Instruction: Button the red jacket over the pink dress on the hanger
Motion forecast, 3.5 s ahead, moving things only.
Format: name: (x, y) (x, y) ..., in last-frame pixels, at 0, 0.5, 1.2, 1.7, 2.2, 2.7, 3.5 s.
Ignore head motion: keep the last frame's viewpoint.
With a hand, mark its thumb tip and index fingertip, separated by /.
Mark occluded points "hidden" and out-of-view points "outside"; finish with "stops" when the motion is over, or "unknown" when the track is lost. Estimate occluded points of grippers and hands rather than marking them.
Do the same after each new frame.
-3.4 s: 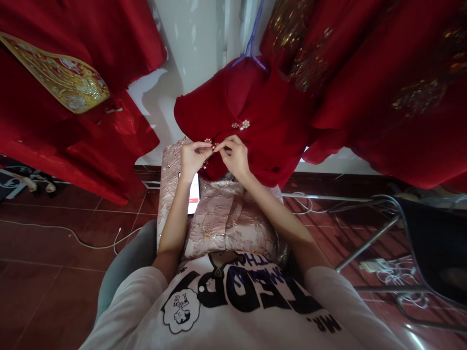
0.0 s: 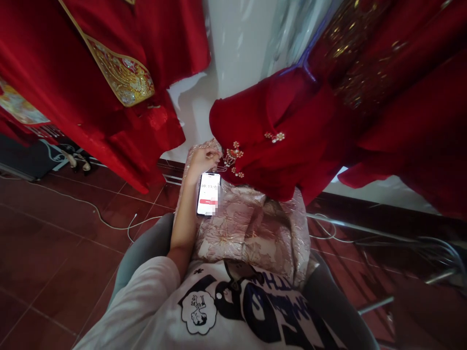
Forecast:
left hand: (218, 157)/(221, 157) (223, 166)/(228, 166) (232, 179)/(232, 175) (235, 176)/(233, 174) (238, 176)/(235, 172) (239, 149)/(240, 151) (274, 138)/(278, 134)

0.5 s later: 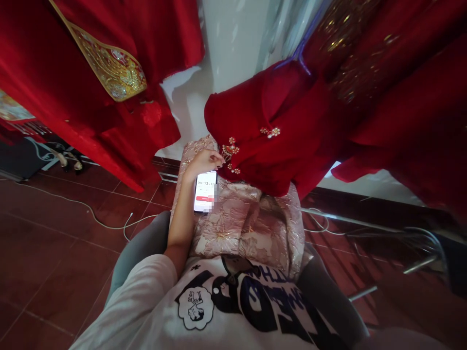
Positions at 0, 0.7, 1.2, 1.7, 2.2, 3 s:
left hand: (219, 163)/(223, 163) (228, 175)/(228, 171) (231, 172)/(229, 171) (234, 173)/(230, 168) (234, 145)/(236, 147) (268, 134)/(273, 129)

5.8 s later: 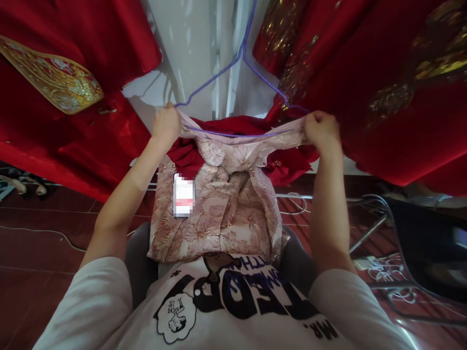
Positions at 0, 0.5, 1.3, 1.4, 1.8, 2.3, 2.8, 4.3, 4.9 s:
red jacket with flower clasps: (233, 126) (233, 126) (233, 126) (233, 126) (233, 126) (233, 126) (233, 126) (230, 137) (218, 125)
left hand: (176, 113)/(176, 110) (182, 150)/(179, 140) (210, 144)/(209, 143) (209, 144)/(209, 143) (213, 147)/(211, 146) (177, 127)/(168, 127) (162, 123)/(160, 126) (182, 134)/(179, 133) (183, 72)/(174, 80)

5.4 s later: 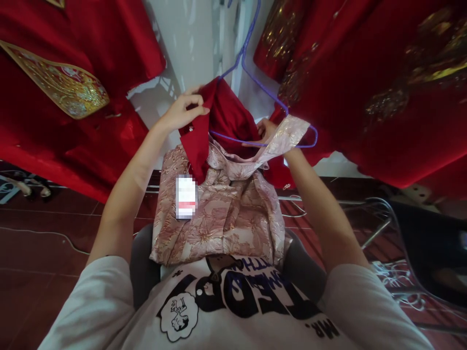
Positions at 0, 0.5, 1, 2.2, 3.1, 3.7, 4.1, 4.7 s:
red jacket with flower clasps: (228, 122) (235, 119) (238, 118) (238, 125) stops
left hand: (211, 110)/(196, 112) (205, 110)/(189, 113) (211, 115)/(197, 118) (237, 134)/(233, 126) (230, 139)/(232, 136) (233, 140)/(234, 139) (235, 140)/(240, 138) (225, 140)/(237, 145)
right hand: (248, 138)/(259, 129) (303, 115)/(301, 105) (309, 117)/(300, 104) (227, 134)/(232, 120) (239, 134)/(237, 128) (236, 136)/(236, 125) (234, 143)/(238, 120) (250, 149)/(253, 136)

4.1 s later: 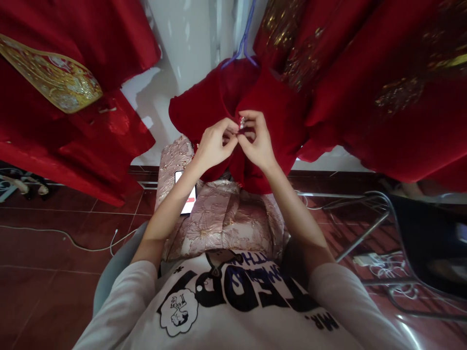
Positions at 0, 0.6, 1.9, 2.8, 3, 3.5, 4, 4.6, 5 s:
left hand: (234, 134)/(239, 132) (223, 134)/(236, 139) (205, 155)/(208, 147) (206, 148)/(210, 143) (205, 148)/(208, 145) (202, 167)/(202, 164) (205, 173)/(210, 169) (207, 170)/(209, 170) (207, 169)/(210, 167)
right hand: (233, 137)/(237, 113) (249, 143)/(253, 129) (218, 154)/(222, 152) (215, 148)/(213, 149) (216, 147)/(213, 148) (231, 164)/(231, 168) (232, 173)/(233, 170) (216, 169)/(210, 169) (215, 171)/(209, 169)

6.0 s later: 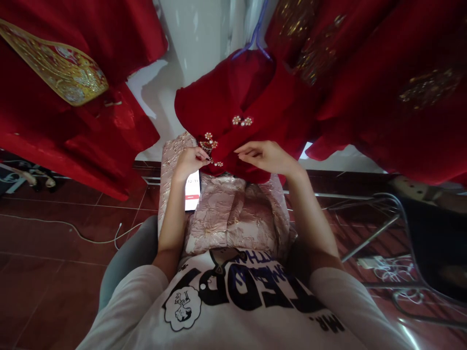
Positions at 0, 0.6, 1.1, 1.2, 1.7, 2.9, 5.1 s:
pink brocade dress: (225, 211) (225, 211) (225, 211) (225, 211) (225, 211) (225, 211) (227, 197)
left hand: (208, 163)/(209, 160) (216, 164)/(217, 161) (220, 166)/(219, 155) (223, 167)/(220, 148) (212, 138)/(211, 142) (248, 127)/(248, 123) (184, 70)/(186, 98)
right hand: (239, 159)/(232, 155) (231, 167)/(224, 165) (240, 160)/(234, 157) (241, 159)/(235, 157) (239, 161)/(233, 159) (244, 161)/(237, 157) (305, 101)/(302, 95)

